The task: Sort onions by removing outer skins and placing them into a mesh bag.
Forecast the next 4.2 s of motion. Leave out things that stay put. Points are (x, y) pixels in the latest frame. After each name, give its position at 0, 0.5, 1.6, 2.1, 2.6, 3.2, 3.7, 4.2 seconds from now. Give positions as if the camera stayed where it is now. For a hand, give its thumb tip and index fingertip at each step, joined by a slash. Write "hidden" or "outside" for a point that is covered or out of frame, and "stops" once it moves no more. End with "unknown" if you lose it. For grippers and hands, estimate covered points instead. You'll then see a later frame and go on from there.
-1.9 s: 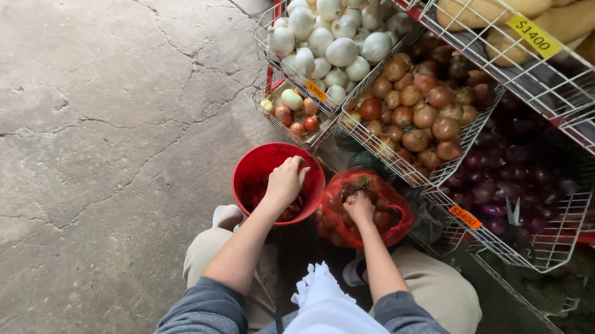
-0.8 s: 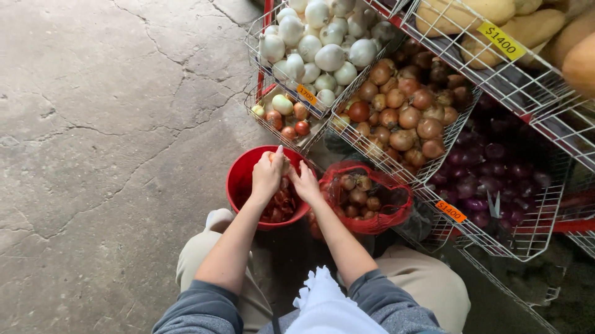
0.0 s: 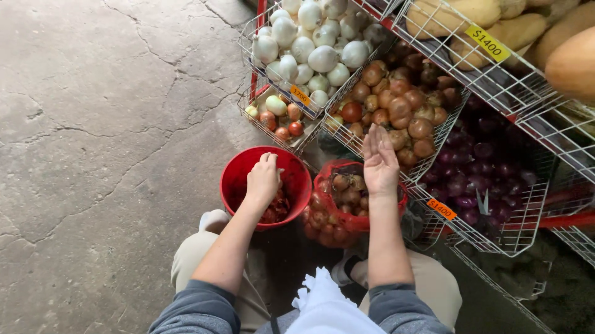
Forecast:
large brown onion: hidden hidden hidden hidden (329, 168) (298, 176) (412, 73) hidden
left hand: (281, 169)/(275, 158) (293, 183)/(282, 162) (291, 194)/(281, 180) (293, 191)/(284, 174) (301, 161)/(306, 155) (287, 154)/(289, 161) (289, 168)/(280, 150) (291, 174)/(282, 159)
right hand: (379, 147)/(377, 130) (343, 203)/(343, 194) (322, 209)/(325, 193) (316, 208)/(326, 194) (318, 182)/(343, 155) (287, 191)/(304, 156) (394, 142)/(393, 123) (346, 207)/(349, 193)

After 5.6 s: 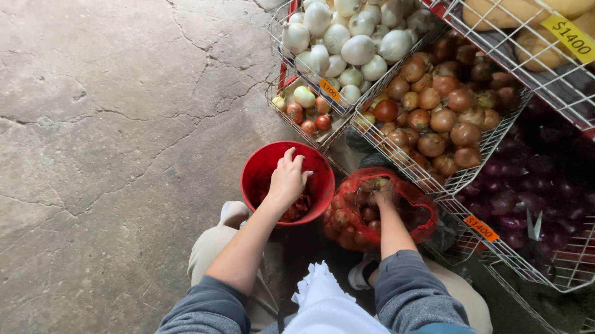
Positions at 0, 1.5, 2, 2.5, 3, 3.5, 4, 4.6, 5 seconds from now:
pale yellow onion: (381, 187) (312, 146) (313, 155) (307, 159) (323, 149) (307, 158) (340, 170) hidden hidden
left hand: (310, 174)/(302, 158) (302, 142)/(309, 138) (314, 154)/(312, 146) (293, 146)/(291, 153) (299, 154)/(279, 145) (298, 147)/(301, 145) (285, 162)/(277, 146) (299, 181)/(287, 162) (300, 188)/(293, 172)
right hand: (370, 189)/(391, 175) (311, 159)/(319, 136) (330, 151)/(317, 142) (322, 155)/(306, 145) (332, 153)/(327, 142) (299, 177)/(315, 140) (354, 159)/(341, 156) (362, 205)/(364, 203) (346, 204)/(351, 199)

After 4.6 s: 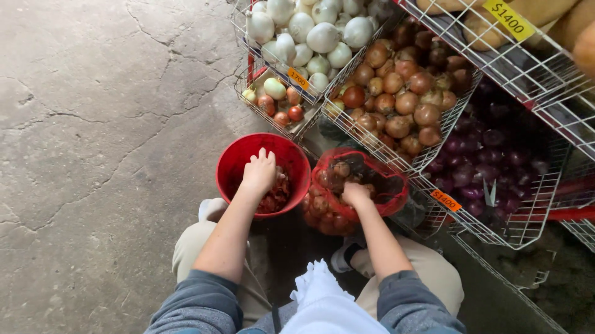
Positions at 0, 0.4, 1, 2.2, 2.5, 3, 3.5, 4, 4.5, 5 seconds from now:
tan onion: hidden hidden hidden hidden (345, 191) (313, 142) (290, 142) (280, 154) hidden hidden
left hand: (283, 176)/(270, 158) (285, 183)/(276, 167) (287, 186)/(278, 171) (288, 184)/(278, 168) (298, 163)/(294, 152) (306, 157)/(305, 128) (275, 133)/(296, 135) (279, 159)/(267, 137) (287, 189)/(279, 178) (293, 192)/(285, 180)
right hand: (345, 194)/(346, 192) (329, 195)/(333, 190) (322, 202)/(329, 191) (324, 208)/(326, 199) (338, 195)/(345, 183) (330, 139)/(316, 135) (294, 155)/(303, 126) (334, 182)/(339, 179) (346, 199)/(346, 196) (351, 196)/(353, 194)

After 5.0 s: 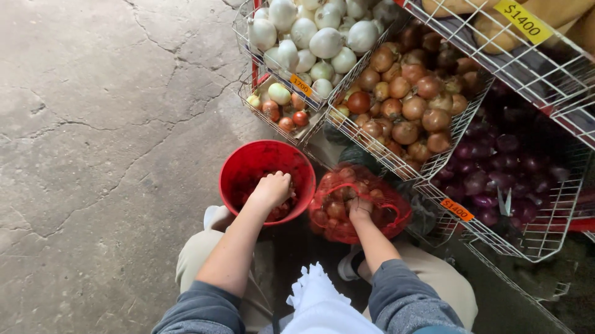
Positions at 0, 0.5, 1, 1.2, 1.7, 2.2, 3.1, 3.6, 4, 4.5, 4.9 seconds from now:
orange-brown onion: hidden hidden hidden (341, 195) (304, 152) (291, 158) (280, 163) (286, 159) (290, 175) (378, 116) (378, 116)
left hand: (293, 194)/(286, 183) (291, 192)/(283, 180) (292, 185)/(284, 174) (298, 169)/(293, 161) (300, 159)/(302, 143) (303, 161)/(301, 146) (271, 141)/(280, 150) (289, 153)/(288, 146) (278, 148)/(272, 157) (281, 176)/(262, 146) (282, 185)/(268, 166)
right hand: (355, 197)/(357, 194) (357, 190)/(361, 186) (354, 211)/(359, 189) (337, 204)/(341, 184) (308, 142)/(305, 137) (306, 137)/(291, 145) (272, 178)/(278, 145) (307, 152)/(284, 149) (293, 167)/(284, 167) (361, 138)/(358, 121) (345, 205)/(344, 204)

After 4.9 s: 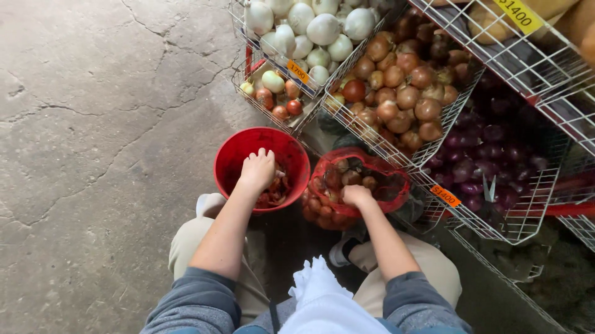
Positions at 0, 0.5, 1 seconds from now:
right hand: (343, 197)/(341, 197) (343, 178)/(347, 172) (342, 183)/(355, 167)

